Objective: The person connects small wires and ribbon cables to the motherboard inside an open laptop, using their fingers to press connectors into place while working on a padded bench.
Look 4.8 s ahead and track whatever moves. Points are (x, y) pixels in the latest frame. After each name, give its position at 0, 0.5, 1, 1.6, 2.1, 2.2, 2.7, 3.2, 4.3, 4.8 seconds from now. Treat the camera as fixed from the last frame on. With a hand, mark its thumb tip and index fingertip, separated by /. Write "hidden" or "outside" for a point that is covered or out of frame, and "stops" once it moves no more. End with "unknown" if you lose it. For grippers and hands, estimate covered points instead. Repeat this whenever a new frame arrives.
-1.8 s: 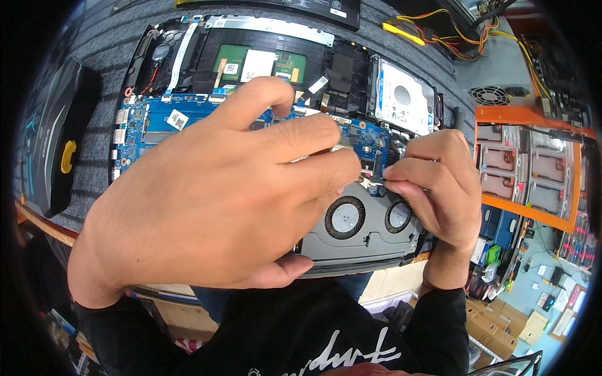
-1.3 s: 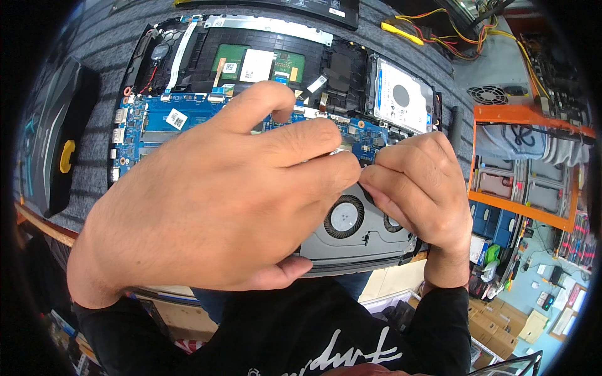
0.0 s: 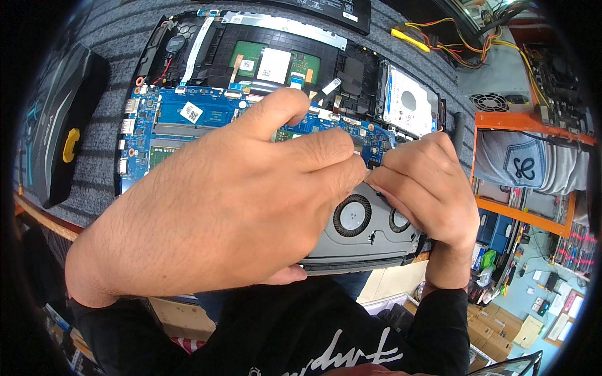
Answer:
left hand: (291, 265)/(331, 191) (293, 265)/(336, 192) (298, 263)/(337, 192) (298, 264)/(333, 193) (290, 269)/(338, 191) (292, 269)/(339, 187) (282, 269)/(332, 179) (288, 252)/(326, 174) (294, 250)/(331, 176) (352, 163)/(420, 111)
right hand: (390, 197)/(378, 175) (387, 191)/(387, 170) (375, 190)/(376, 175) (372, 187)/(371, 176) (476, 130)/(474, 122) (480, 128)/(479, 120) (451, 144)/(455, 132) (390, 197)/(397, 177) (386, 193)/(394, 173) (388, 188)/(396, 170)

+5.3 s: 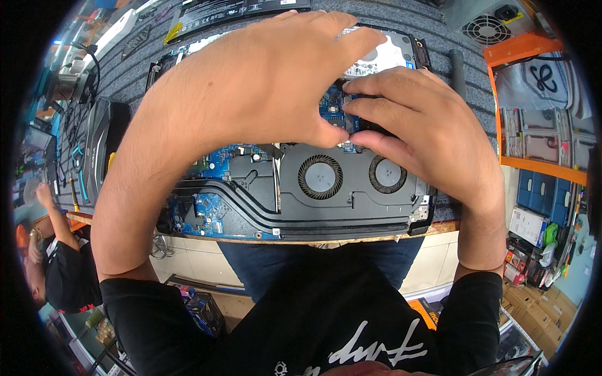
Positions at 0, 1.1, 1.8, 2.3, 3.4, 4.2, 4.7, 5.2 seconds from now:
left hand: (338, 114)/(371, 31) (342, 131)/(365, 26) (339, 138)/(369, 30) (337, 131)/(369, 26) (345, 149)/(379, 30) (348, 132)/(361, 20) (305, 123)/(359, 48) (336, 119)/(377, 55)
right hand: (366, 142)/(359, 110) (366, 140)/(359, 105) (369, 142)/(360, 106) (370, 142)/(360, 107) (372, 143)/(361, 108) (378, 147)/(373, 119) (378, 144)/(380, 132) (378, 147)/(377, 128)

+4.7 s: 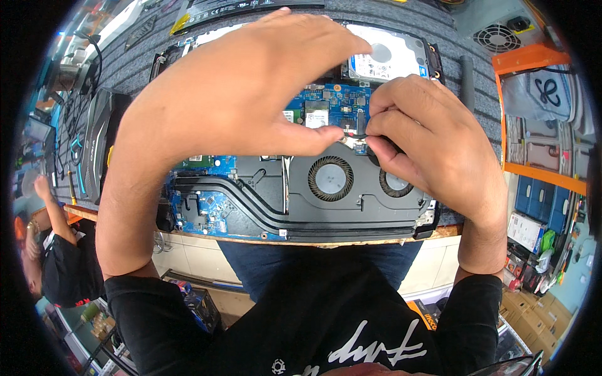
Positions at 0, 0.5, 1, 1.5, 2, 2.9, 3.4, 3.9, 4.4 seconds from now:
left hand: (310, 118)/(367, 46) (341, 116)/(384, 54) (354, 137)/(388, 39) (349, 137)/(400, 39) (351, 133)/(398, 37) (348, 127)/(396, 40) (342, 124)/(392, 32) (341, 123)/(389, 32) (340, 103)/outside
right hand: (383, 142)/(385, 130) (383, 145)/(383, 127) (382, 144)/(379, 117) (377, 143)/(369, 106) (375, 143)/(368, 103) (378, 143)/(365, 99) (377, 142)/(362, 100) (379, 141)/(364, 100) (384, 143)/(381, 126)

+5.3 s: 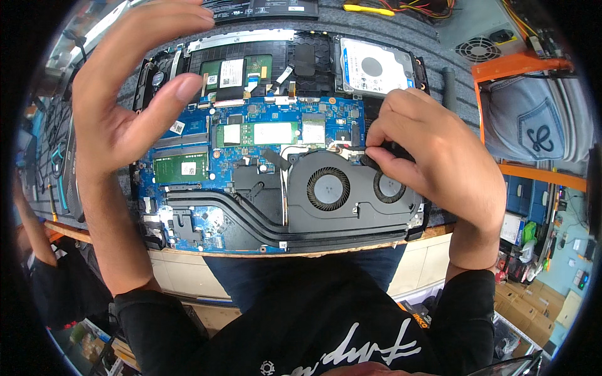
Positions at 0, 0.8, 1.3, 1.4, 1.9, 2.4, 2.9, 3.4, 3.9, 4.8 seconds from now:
left hand: (171, 80)/(194, 26) (204, 96)/(222, 49) (209, 95)/(225, 50) (212, 95)/(228, 50) (209, 97)/(223, 50) (209, 96)/(222, 51) (211, 97)/(223, 53) (315, 120)/(339, 76) (337, 130)/(364, 77) (335, 134)/(373, 81)
right hand: (384, 154)/(385, 140) (380, 154)/(375, 143) (383, 153)/(384, 142) (384, 154)/(385, 143) (375, 162)/(376, 149) (380, 183)/(368, 162) (382, 171)/(371, 159) (375, 155)/(379, 138) (377, 154)/(377, 140) (377, 156)/(384, 142)

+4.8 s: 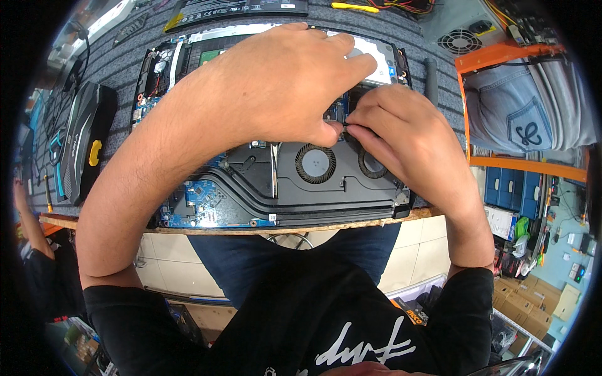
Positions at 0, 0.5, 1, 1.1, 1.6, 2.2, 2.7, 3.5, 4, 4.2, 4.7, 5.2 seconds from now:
small wire cable with white connector: (341, 132) (337, 133) (337, 133) (337, 133) (337, 133) (347, 132) (349, 134) (341, 148) (334, 158) (330, 165) (337, 188) (345, 175)
left hand: (320, 118)/(355, 68) (316, 111)/(338, 78) (333, 122)/(356, 86) (330, 124)/(358, 90) (325, 94)/(362, 68) (302, 156)/(333, 141) (291, 160)/(335, 140) (276, 159)/(311, 135) (277, 180)/(294, 152) (277, 205)/(300, 175) (338, 265)/(324, 192) (158, 291)/(132, 239)
right hand: (359, 136)/(366, 122) (364, 132)/(362, 114) (443, 106)/(440, 96) (456, 103)/(453, 92) (450, 107)/(444, 93) (381, 118)/(379, 108) (366, 123)/(364, 115) (371, 129)/(375, 121) (352, 161)/(349, 150) (352, 173)/(346, 163) (353, 188)/(345, 182) (352, 196)/(340, 192)

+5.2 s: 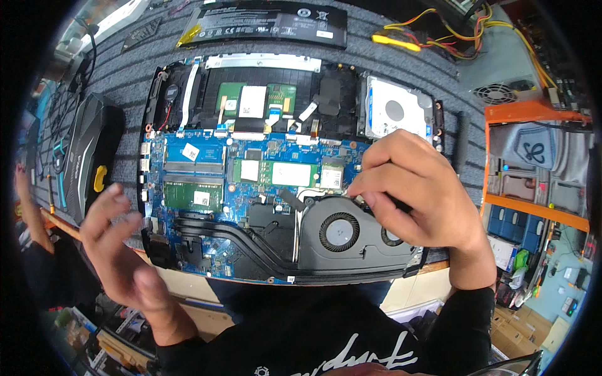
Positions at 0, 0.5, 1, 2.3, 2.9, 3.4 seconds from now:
yellow plastic pry tool: (396, 42) (395, 37) (416, 136) (395, 164) (398, 166) (439, 100)
small wire cable with white connector: (367, 176) (380, 158) (380, 158) (369, 158) (372, 157) (375, 159)
left hand: (148, 274)/(129, 214) (154, 166)/(167, 134) (290, 122)/(298, 84) (311, 77)/(307, 29) (320, 83)/(294, 40) (300, 92)/(303, 44)
right hand: (373, 197)/(363, 190) (400, 45)/(400, 37) (407, 145)/(403, 126) (382, 170)/(375, 156) (387, 171)/(376, 157) (428, 113)/(413, 94)

